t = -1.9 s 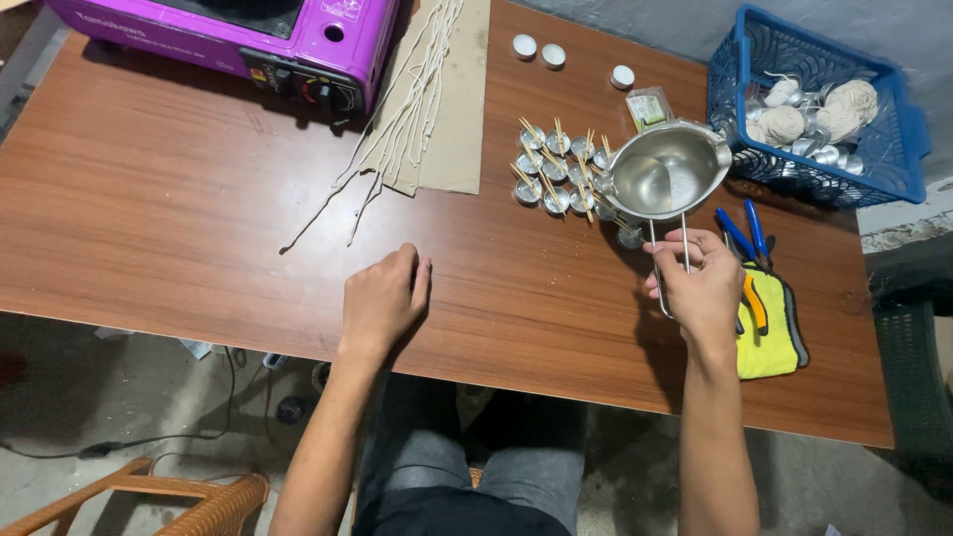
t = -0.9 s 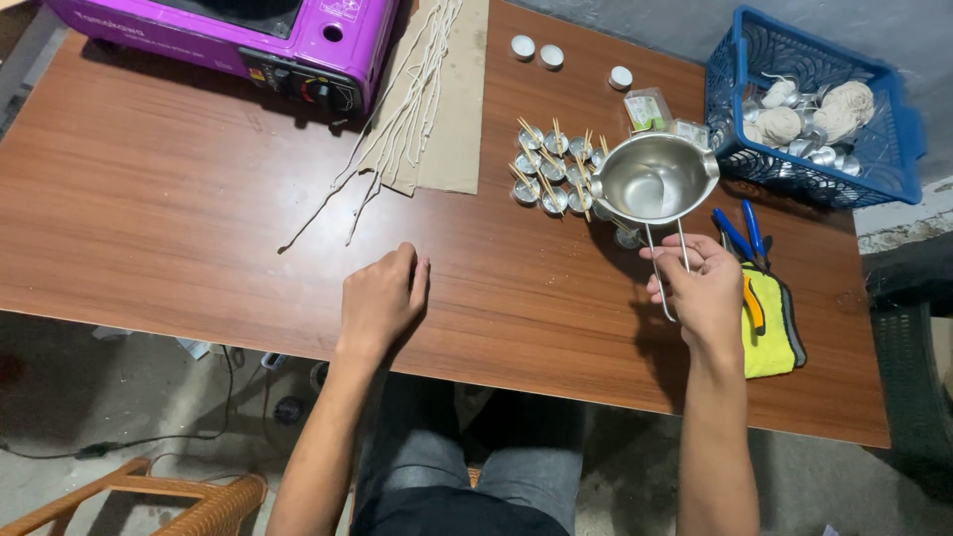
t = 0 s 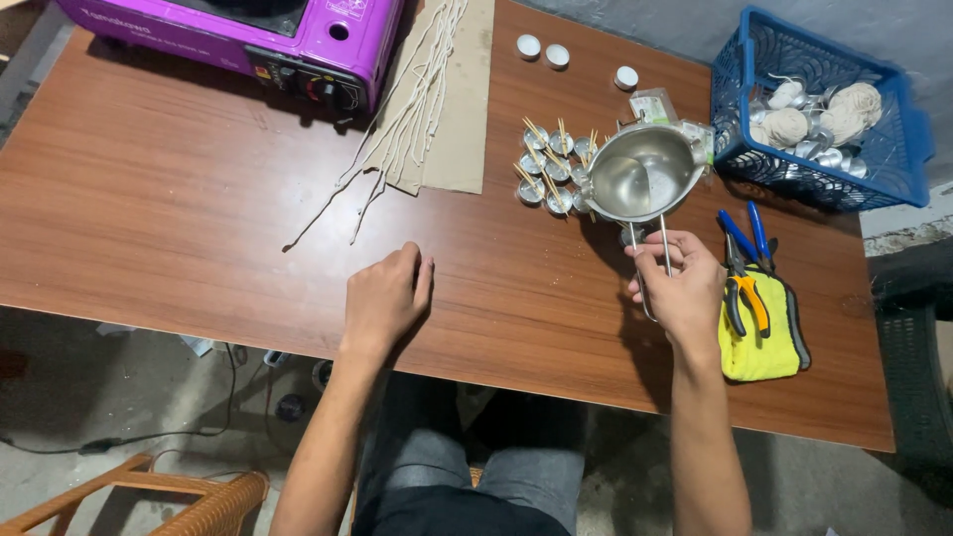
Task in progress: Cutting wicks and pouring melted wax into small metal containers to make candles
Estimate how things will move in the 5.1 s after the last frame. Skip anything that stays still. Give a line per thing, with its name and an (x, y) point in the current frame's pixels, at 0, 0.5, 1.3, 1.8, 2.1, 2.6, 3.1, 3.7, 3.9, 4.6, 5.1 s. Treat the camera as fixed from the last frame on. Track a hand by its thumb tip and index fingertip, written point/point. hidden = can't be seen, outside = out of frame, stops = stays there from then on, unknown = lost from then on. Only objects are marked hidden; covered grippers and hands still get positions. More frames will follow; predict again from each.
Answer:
steel melting pot with wire handle: (645, 174) (639, 174) (634, 179) (623, 162) (618, 159) (612, 158) stops
right hand: (637, 254)/(648, 241) (634, 252)/(644, 240) (636, 254)/(643, 243) (623, 241)/(632, 230) (617, 239)/(626, 227) (611, 238)/(619, 226) stops

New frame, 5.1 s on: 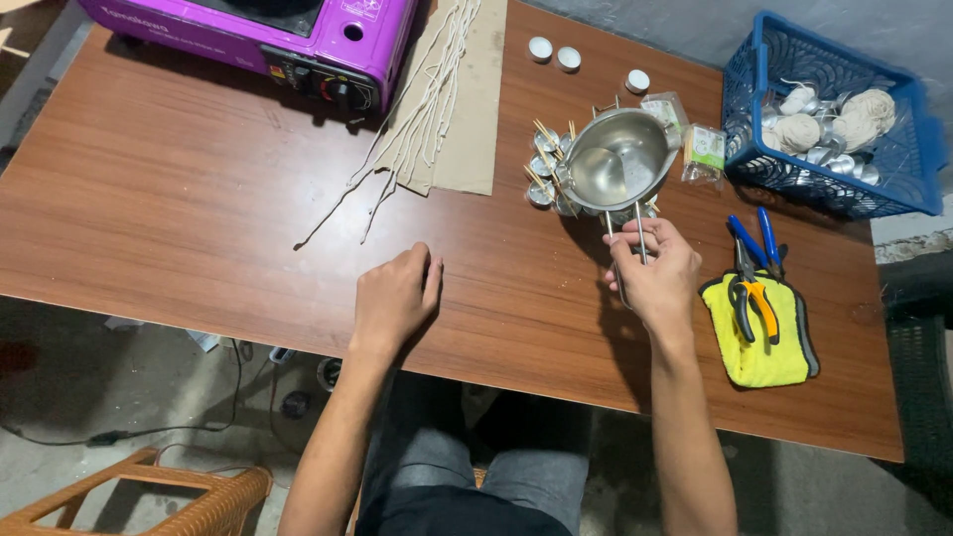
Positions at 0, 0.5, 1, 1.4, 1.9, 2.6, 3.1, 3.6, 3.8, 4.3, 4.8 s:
steel melting pot with wire handle: (618, 161) (613, 167) (676, 194) (732, 240) (742, 251) (741, 237) stops
right hand: (616, 243)/(625, 230) (618, 247)/(624, 233) (681, 274)/(688, 262) (719, 318)/(731, 308) (719, 327)/(738, 322) (708, 313)/(727, 308) (705, 311)/(723, 307) stops

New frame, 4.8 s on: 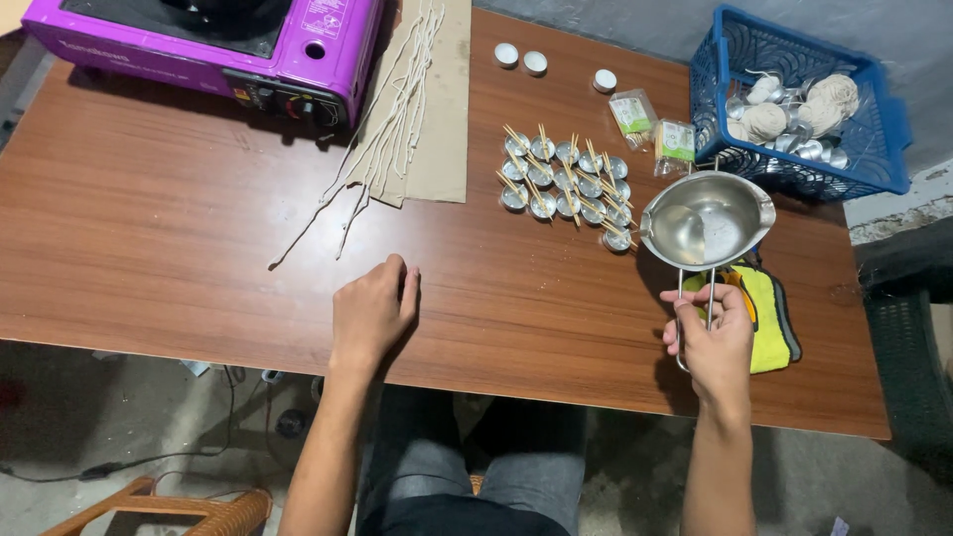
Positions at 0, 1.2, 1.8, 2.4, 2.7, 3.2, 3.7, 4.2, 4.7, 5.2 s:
steel melting pot with wire handle: (707, 222) (705, 221) (705, 222) (700, 218) (694, 201) (682, 194) (673, 191) (673, 189) (672, 190) (662, 187)
right hand: (680, 300)/(695, 295) (678, 301)/(694, 294) (679, 302)/(692, 295) (681, 293)/(696, 288) (676, 278)/(691, 271) (664, 268)/(678, 262) (658, 264)/(670, 259) (656, 264)/(668, 257) (654, 265)/(667, 258) (649, 262)/(662, 255)

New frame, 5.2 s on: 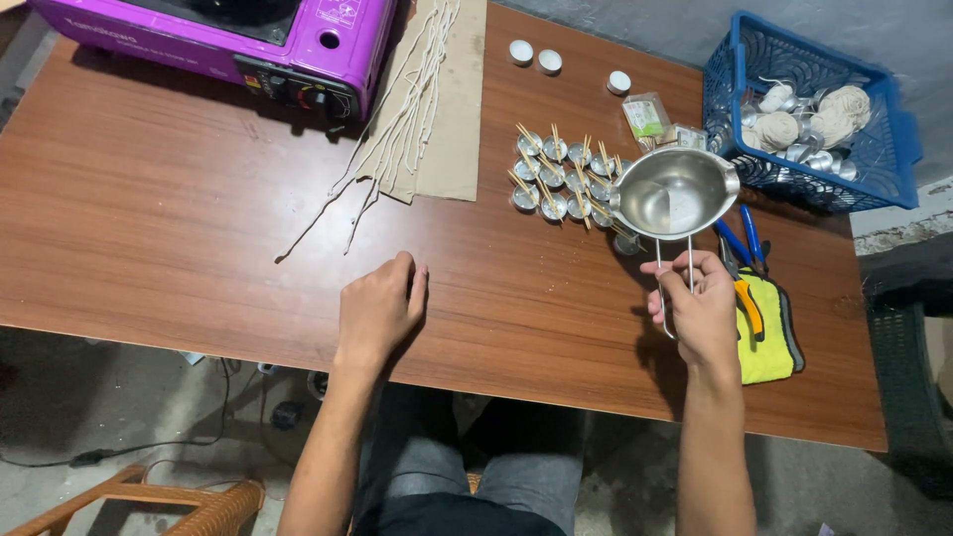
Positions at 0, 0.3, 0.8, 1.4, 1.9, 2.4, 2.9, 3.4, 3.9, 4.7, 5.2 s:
steel melting pot with wire handle: (675, 195) (663, 186) (660, 184) (657, 184) (674, 198) (721, 210) (713, 204) (708, 200) (708, 200) (706, 200) (723, 177)
right hand: (658, 270)/(671, 263) (645, 265)/(658, 258) (642, 262)/(654, 254) (641, 263)/(653, 254) (667, 270)/(680, 263) (698, 283)/(715, 276) (688, 275)/(702, 270) (685, 273)/(698, 268) (685, 274)/(697, 269) (691, 273)/(706, 265) (698, 248)/(714, 242)

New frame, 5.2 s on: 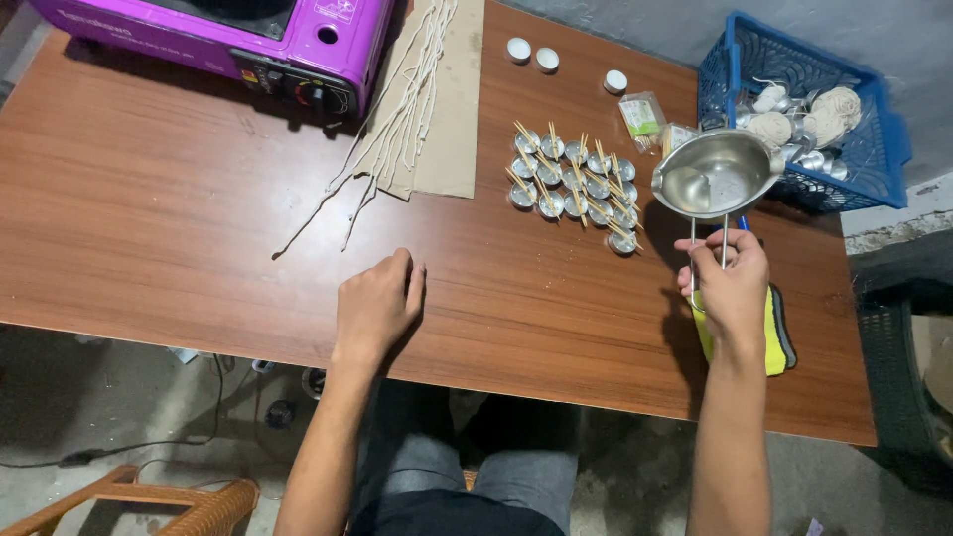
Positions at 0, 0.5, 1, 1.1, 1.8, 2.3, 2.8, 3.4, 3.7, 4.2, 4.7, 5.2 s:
steel melting pot with wire handle: (718, 176) (709, 173) (708, 174) (705, 173) (699, 174) (695, 177) (670, 157) (646, 148) (644, 148) (642, 148) (644, 148) (655, 129)
right hand: (693, 246)/(709, 240) (683, 241)/(697, 235) (683, 241)/(695, 235) (682, 241)/(695, 234) (677, 241)/(689, 235) (680, 243)/(693, 236) (656, 234)/(671, 224) (634, 222)/(645, 213) (631, 221)/(642, 213) (630, 221)/(641, 213) (637, 217)/(648, 208) (642, 196)/(653, 187)

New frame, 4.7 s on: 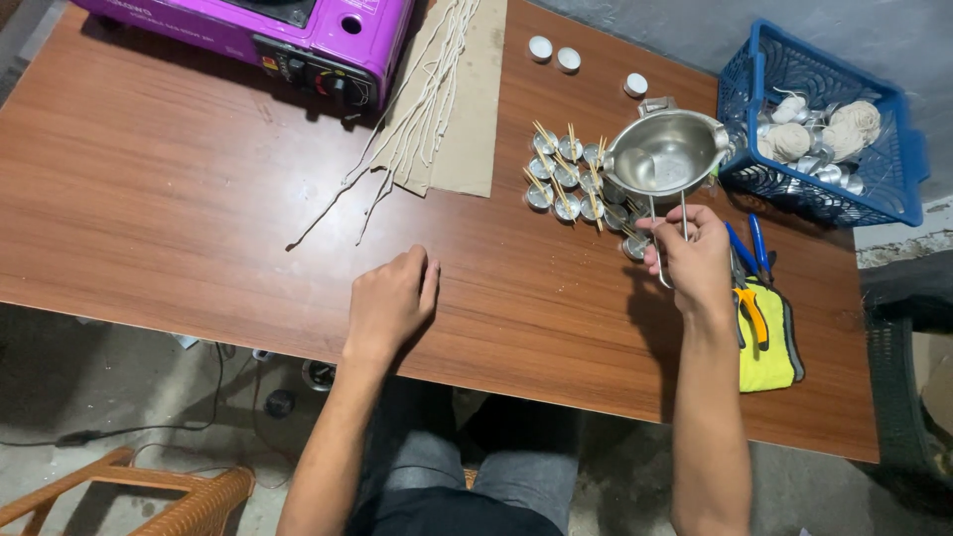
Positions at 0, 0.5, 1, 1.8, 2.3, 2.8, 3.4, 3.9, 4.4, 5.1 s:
steel melting pot with wire handle: (666, 155) (678, 136) (674, 133) (668, 130) (666, 139) (687, 147) (725, 189) (688, 187) (634, 151) (606, 142)
left hand: (437, 265)/(421, 275) (437, 267)/(421, 274) (437, 266)/(421, 274) (437, 265)/(421, 274) (436, 265)/(421, 275) (437, 265)/(421, 273) (435, 269)/(420, 277) (440, 268)/(421, 277) (482, 294)/(465, 297) (576, 280)/(585, 274)
right hand: (655, 224)/(666, 215) (660, 203)/(672, 194) (657, 200)/(670, 191) (653, 202)/(663, 193) (654, 201)/(667, 193) (679, 208)/(694, 201) (710, 263)/(729, 260) (706, 258)/(690, 256) (642, 223)/(632, 225) (593, 210)/(590, 217)

